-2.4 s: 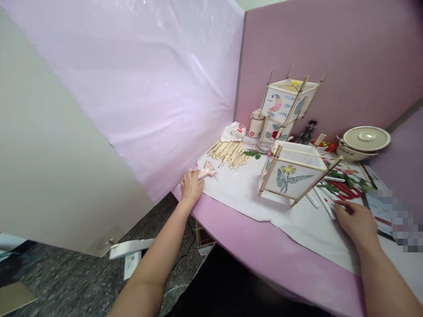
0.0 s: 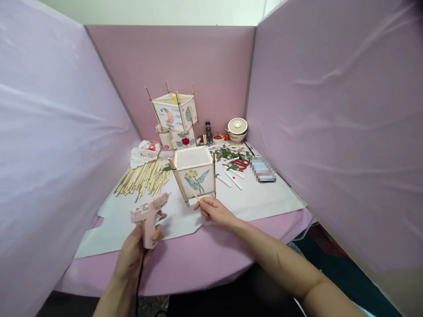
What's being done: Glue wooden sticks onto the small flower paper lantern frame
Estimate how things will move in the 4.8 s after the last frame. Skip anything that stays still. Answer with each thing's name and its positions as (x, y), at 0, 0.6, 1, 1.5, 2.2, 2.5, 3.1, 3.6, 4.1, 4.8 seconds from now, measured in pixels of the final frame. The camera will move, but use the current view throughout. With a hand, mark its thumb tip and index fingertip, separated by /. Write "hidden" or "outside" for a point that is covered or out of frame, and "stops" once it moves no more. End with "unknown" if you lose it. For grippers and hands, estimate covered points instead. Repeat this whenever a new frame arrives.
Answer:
pink hot glue gun: (149, 216) (164, 223) (166, 224) (167, 225) (167, 225) (167, 225) (167, 225) (166, 225) stops
thin wooden stick: (201, 204) (203, 220) (202, 223) (201, 223) (201, 223) (201, 223) (201, 223) (201, 222) (201, 222) (205, 202)
left hand: (143, 222)/(157, 212) (155, 228)/(177, 224) (158, 228)/(177, 227) (158, 229)/(177, 229) (159, 229)/(177, 230) (159, 228)/(177, 231) (159, 229)/(177, 233) (159, 228)/(177, 235) (158, 230)/(178, 227) (154, 229)/(177, 226)
right hand: (199, 201)/(195, 210) (196, 214)/(196, 216) (195, 218)/(195, 220) (194, 218)/(194, 221) (194, 219)/(195, 221) (194, 218)/(194, 222) (194, 219)/(194, 222) (194, 219)/(194, 222) (194, 218)/(194, 221) (204, 203)/(203, 203)

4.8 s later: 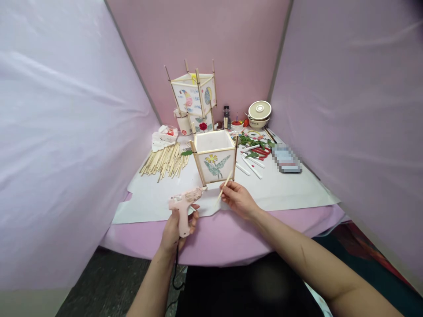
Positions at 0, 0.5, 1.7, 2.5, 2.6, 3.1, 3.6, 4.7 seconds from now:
pink hot glue gun: (184, 205) (186, 206) (187, 206) (185, 207) (183, 207) (158, 194) (146, 194) (145, 198)
left hand: (176, 207)/(196, 207) (179, 208)/(197, 213) (180, 208)/(196, 215) (176, 209)/(197, 209) (174, 208)/(197, 207) (165, 202)/(156, 195) (159, 204)/(146, 197) (218, 192)/(220, 195)
right hand: (223, 187)/(222, 188) (228, 183)/(226, 183) (229, 183)/(227, 182) (229, 183)/(226, 183) (228, 184)/(226, 183) (225, 185)/(224, 186) (223, 188)/(222, 188) (237, 178)/(235, 180)

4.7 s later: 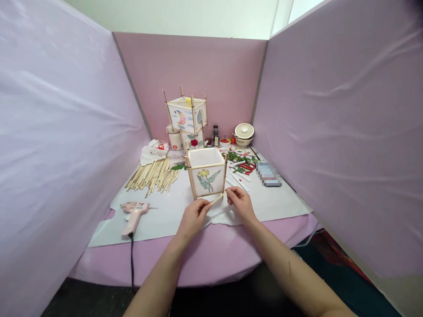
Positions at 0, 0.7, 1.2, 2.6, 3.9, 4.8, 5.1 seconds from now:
right hand: (227, 191)/(225, 193) (236, 188)/(229, 193) (232, 189)/(230, 195) (235, 188)/(230, 194) (235, 189)/(229, 194) (274, 177)/(271, 164) (261, 182)/(258, 174)

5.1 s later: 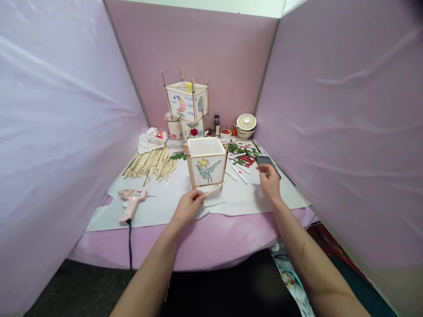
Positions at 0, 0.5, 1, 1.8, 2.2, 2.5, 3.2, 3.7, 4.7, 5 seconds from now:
pink hot glue gun: (132, 200) (132, 200) (132, 200) (146, 193) (183, 209) (185, 211) stops
right hand: (261, 174)/(259, 166) (219, 187)/(216, 187) (222, 187)/(219, 187) stops

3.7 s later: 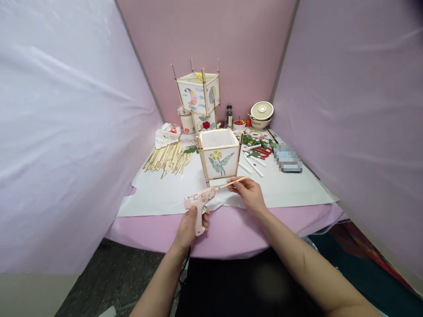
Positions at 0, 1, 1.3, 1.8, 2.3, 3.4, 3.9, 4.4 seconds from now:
thin wooden stick: (232, 183) (232, 182) (232, 182) (233, 184) (229, 206) (229, 207) stops
left hand: (195, 205)/(208, 212) (196, 204)/(208, 213) (195, 204)/(207, 213) (191, 203)/(205, 210) (186, 200)/(202, 208) stops
right hand: (235, 182)/(232, 180) (235, 182)/(231, 180) (235, 182)/(232, 180) (236, 181)/(232, 180) (228, 204)/(222, 207) (228, 206)/(221, 209) (228, 206)/(221, 209) (230, 209)/(222, 213)

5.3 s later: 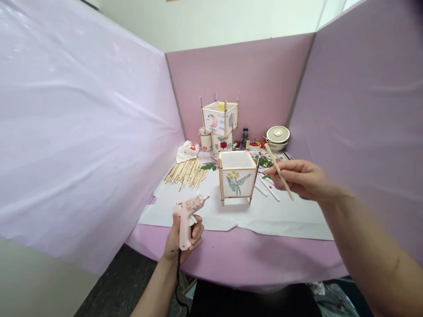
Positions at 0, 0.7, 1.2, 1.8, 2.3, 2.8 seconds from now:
pink hot glue gun: (187, 214) (193, 215) (198, 215) (199, 214) (170, 198) (173, 197)
thin wooden stick: (280, 173) (235, 216) (235, 217) (241, 212) (236, 177) (233, 152)
left hand: (177, 213)/(200, 219) (184, 220)/(208, 220) (191, 218)/(209, 218) (196, 220)/(203, 225) (176, 201)/(169, 203) (177, 194)/(163, 189)
right hand: (278, 176)/(266, 176) (233, 213)/(225, 217) (234, 214)/(225, 217) (240, 211)/(231, 213) unknown

